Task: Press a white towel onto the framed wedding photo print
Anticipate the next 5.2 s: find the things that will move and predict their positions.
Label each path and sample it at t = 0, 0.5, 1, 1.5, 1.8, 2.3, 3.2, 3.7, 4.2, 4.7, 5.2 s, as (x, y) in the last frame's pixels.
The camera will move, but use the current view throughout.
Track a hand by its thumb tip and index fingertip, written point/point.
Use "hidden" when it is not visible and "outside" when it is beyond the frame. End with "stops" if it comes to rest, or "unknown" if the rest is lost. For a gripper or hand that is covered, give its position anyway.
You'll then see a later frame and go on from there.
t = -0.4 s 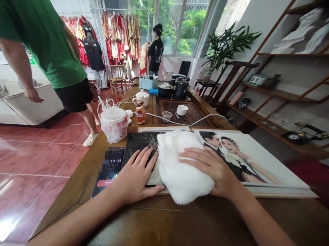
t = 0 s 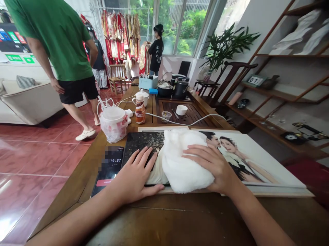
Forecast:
fluffy white towel: (186, 160) (183, 167) (181, 172) (185, 162) (183, 168) (184, 164) (180, 171) (180, 169) (181, 167) (181, 159) (180, 166)
right hand: (189, 184)/(183, 160) (190, 188)/(180, 165) (190, 192)/(178, 168) (190, 186)/(181, 163) (192, 186)/(180, 164) (193, 186)/(180, 163) (194, 191)/(177, 167) (192, 188)/(176, 166) (194, 185)/(176, 164) (188, 180)/(177, 159) (189, 183)/(176, 165)

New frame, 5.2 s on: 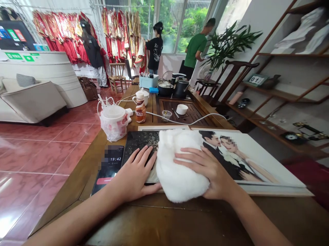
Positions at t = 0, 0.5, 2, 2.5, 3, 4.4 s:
fluffy white towel: (181, 164) (181, 165) (180, 168) (182, 158) stops
right hand: (190, 181)/(177, 163) (191, 177)/(176, 160) (187, 179)/(176, 164) (190, 172)/(178, 158) (190, 175)/(178, 159) (191, 176)/(180, 158)

